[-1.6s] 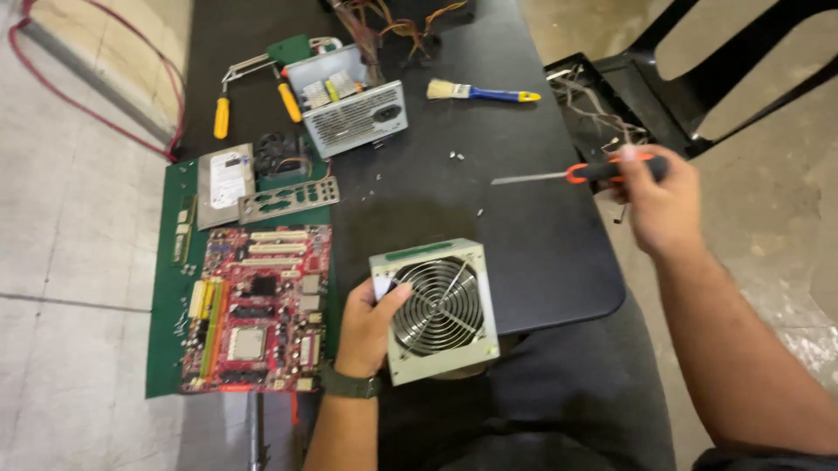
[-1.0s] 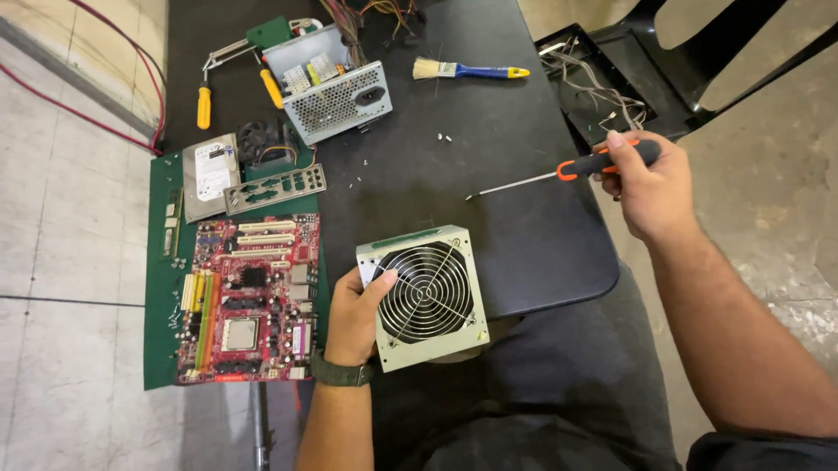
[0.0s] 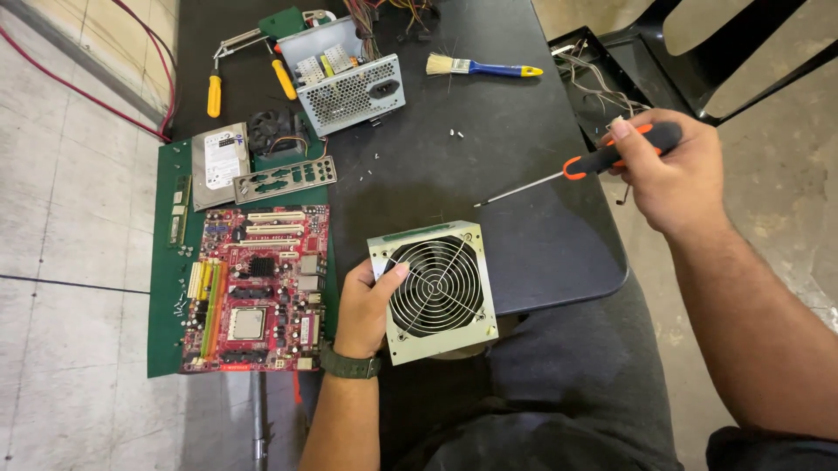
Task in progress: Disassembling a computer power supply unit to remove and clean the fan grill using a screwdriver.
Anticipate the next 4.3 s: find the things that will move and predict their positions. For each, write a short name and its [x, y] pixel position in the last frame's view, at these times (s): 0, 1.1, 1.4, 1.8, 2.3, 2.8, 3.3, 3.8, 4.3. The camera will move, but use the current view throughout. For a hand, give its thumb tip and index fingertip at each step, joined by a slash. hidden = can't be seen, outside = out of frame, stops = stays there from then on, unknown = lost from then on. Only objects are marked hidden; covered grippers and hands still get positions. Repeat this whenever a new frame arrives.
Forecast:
orange and black screwdriver: [579, 167] [467, 251] [461, 254] [462, 259] [460, 262] [456, 277] [450, 282] [444, 273] [409, 285]
small silver screw: [477, 205] [334, 272] [329, 275] [327, 278] [325, 278] [324, 285] [321, 287] [324, 285] [309, 292]
right hand: [617, 123]/[610, 143] [483, 242]/[487, 225] [476, 251]/[481, 229] [480, 260]/[484, 239] [475, 263]/[482, 241] [468, 280]/[476, 260] [460, 284]/[471, 261] [451, 272]/[463, 256] [406, 298]/[424, 270]

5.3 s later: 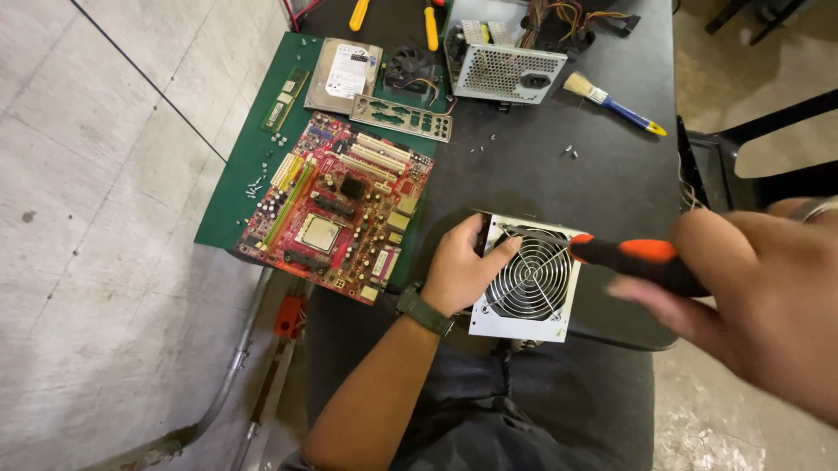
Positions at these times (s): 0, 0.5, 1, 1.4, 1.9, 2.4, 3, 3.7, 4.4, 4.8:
orange and black screwdriver: [610, 255] [592, 239] [574, 236] [574, 256] [572, 253] [572, 244] [553, 257] [734, 237] [677, 269] [678, 271]
right hand: [618, 291]/[704, 264] [585, 256]/[713, 266] [560, 257]/[689, 256] [555, 280]/[686, 282] [558, 281]/[682, 284] [557, 256]/[685, 273] [576, 290]/[632, 280] [829, 259]/[785, 248] [742, 293]/[727, 286] [747, 292]/[728, 283]

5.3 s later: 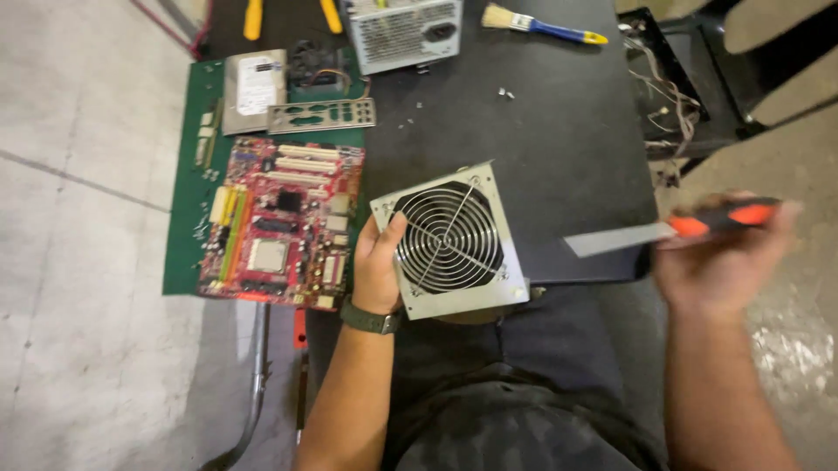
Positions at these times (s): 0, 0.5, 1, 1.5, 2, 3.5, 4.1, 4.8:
orange and black screwdriver: [687, 226] [605, 317] [592, 262] [594, 306] [590, 300] [587, 295] [591, 260] [752, 284]
power supply cover with fan and grill: [449, 241] [474, 229] [472, 226] [498, 219] [487, 221] [467, 212] [464, 217] [445, 221]
left hand: [398, 214]/[396, 185] [415, 206]/[413, 165] [422, 192]/[399, 152] [469, 256]/[448, 171] [470, 280]/[446, 182] [444, 251]/[411, 175] [443, 255]/[409, 178] [419, 250]/[384, 189]
right hand: [795, 208]/[737, 200] [553, 262]/[540, 254] [541, 257]/[537, 248] [566, 242]/[547, 249] [559, 239]/[537, 242] [552, 254]/[529, 232] [547, 253]/[530, 235] outside

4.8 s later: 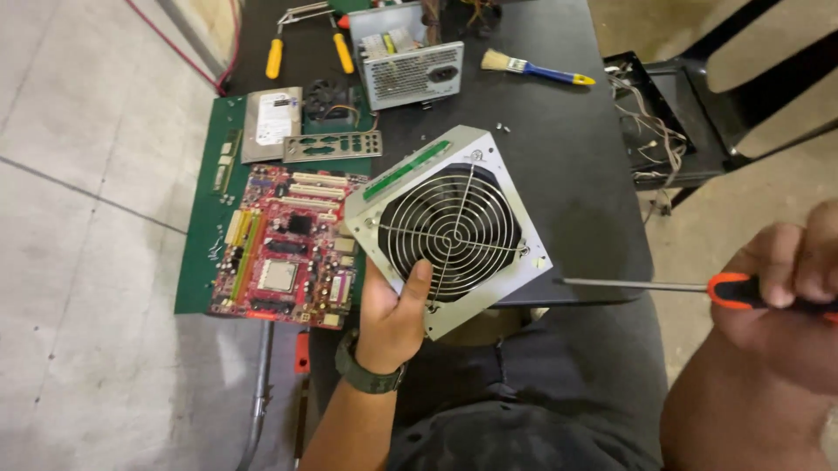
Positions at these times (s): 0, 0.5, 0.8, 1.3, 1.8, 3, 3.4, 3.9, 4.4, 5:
orange and black screwdriver: [728, 290] [705, 312] [618, 352] [521, 372] [501, 348] [603, 351] [581, 352] [504, 354] [650, 300] [647, 238]
power supply cover with fan and grill: [449, 235] [453, 234] [446, 233] [438, 229] [437, 225] [414, 228] [417, 229] [418, 228] [406, 230] [410, 237]
left hand: [426, 262]/[394, 208] [433, 268]/[394, 218] [428, 266]/[387, 223] [423, 264]/[386, 220] [422, 259]/[379, 217] [399, 267]/[361, 224] [402, 268]/[356, 226] [401, 264]/[364, 223] [390, 266]/[361, 226] [388, 274]/[348, 230]
right hand: outside outside/[804, 362] [639, 461]/[629, 461] [498, 462]/[531, 448] [469, 452]/[490, 442] outside outside [470, 455]/[505, 441] [770, 451]/[732, 429] [687, 236]/[619, 245]

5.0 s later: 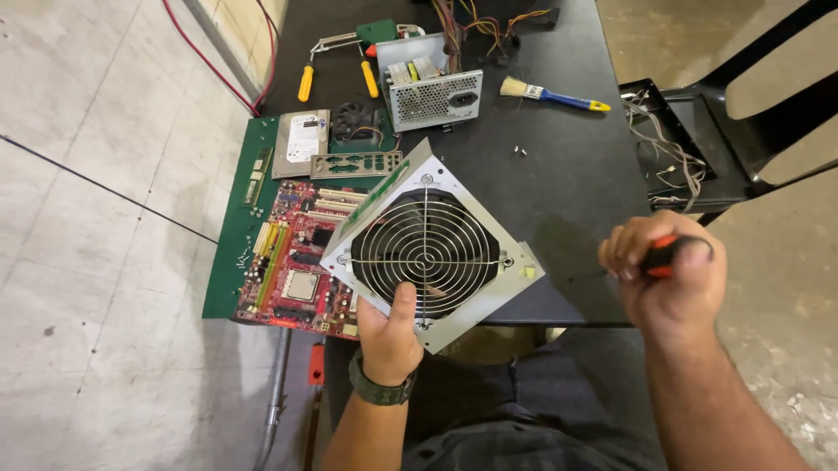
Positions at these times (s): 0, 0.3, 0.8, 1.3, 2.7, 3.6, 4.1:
orange and black screwdriver: [659, 258] [636, 255] [723, 340] [752, 341] [649, 267] [581, 162] [608, 199]
power supply cover with fan and grill: [429, 251] [437, 250] [495, 249] [521, 239] [456, 255] [407, 270] [406, 264]
small silver screw: [522, 152] [522, 152] hidden hidden hidden [515, 151] [529, 177]
left hand: [408, 285]/[371, 244] [408, 281]/[370, 238] [454, 301]/[412, 237] [476, 283]/[458, 212] [439, 295]/[398, 258] [388, 293]/[376, 271] [387, 289]/[373, 264]
right hand: [696, 255]/[632, 264] [582, 254]/[563, 247] [660, 319]/[631, 309] [684, 312]/[660, 298] [602, 270]/[577, 259] [567, 149]/[570, 156] [602, 185]/[602, 190]

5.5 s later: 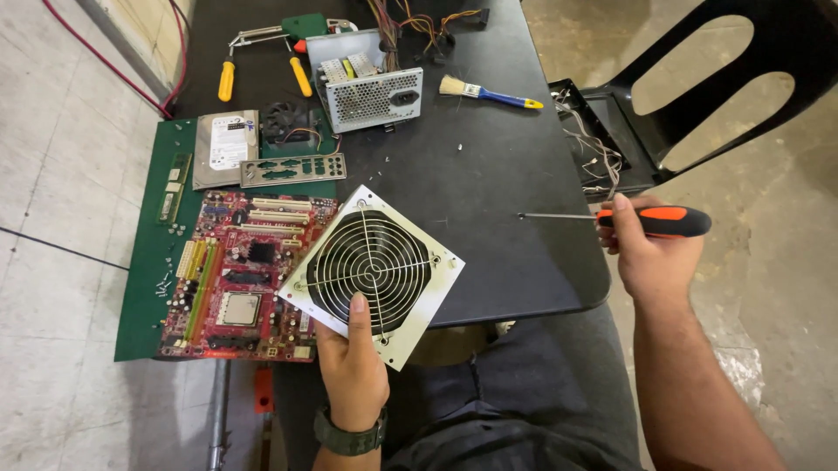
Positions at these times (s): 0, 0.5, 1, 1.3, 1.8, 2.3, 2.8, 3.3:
orange and black screwdriver: [615, 218] [659, 241] [587, 255] [558, 258] [556, 252] [544, 243] [541, 240] [561, 189]
power supply cover with fan and grill: [372, 275] [387, 273] [409, 254] [405, 245] [396, 247] [390, 246] [373, 259] [393, 275]
small silver screw: [520, 216] [559, 225] [484, 255] [477, 255] [465, 255] [454, 249] [450, 222] [450, 222]
left hand: [355, 304]/[324, 273] [370, 300]/[339, 267] [361, 263]/[395, 235] [357, 256]/[398, 230] [354, 256]/[392, 224] [348, 261]/[376, 225] [342, 286]/[368, 255] [358, 298]/[363, 264]
right hand: [620, 194]/[611, 216] [674, 221]/[661, 240] [610, 233]/[580, 246] [579, 233]/[554, 246] [578, 228]/[552, 241] [563, 221]/[540, 235] [535, 226]/[537, 231] [561, 156]/[552, 186]

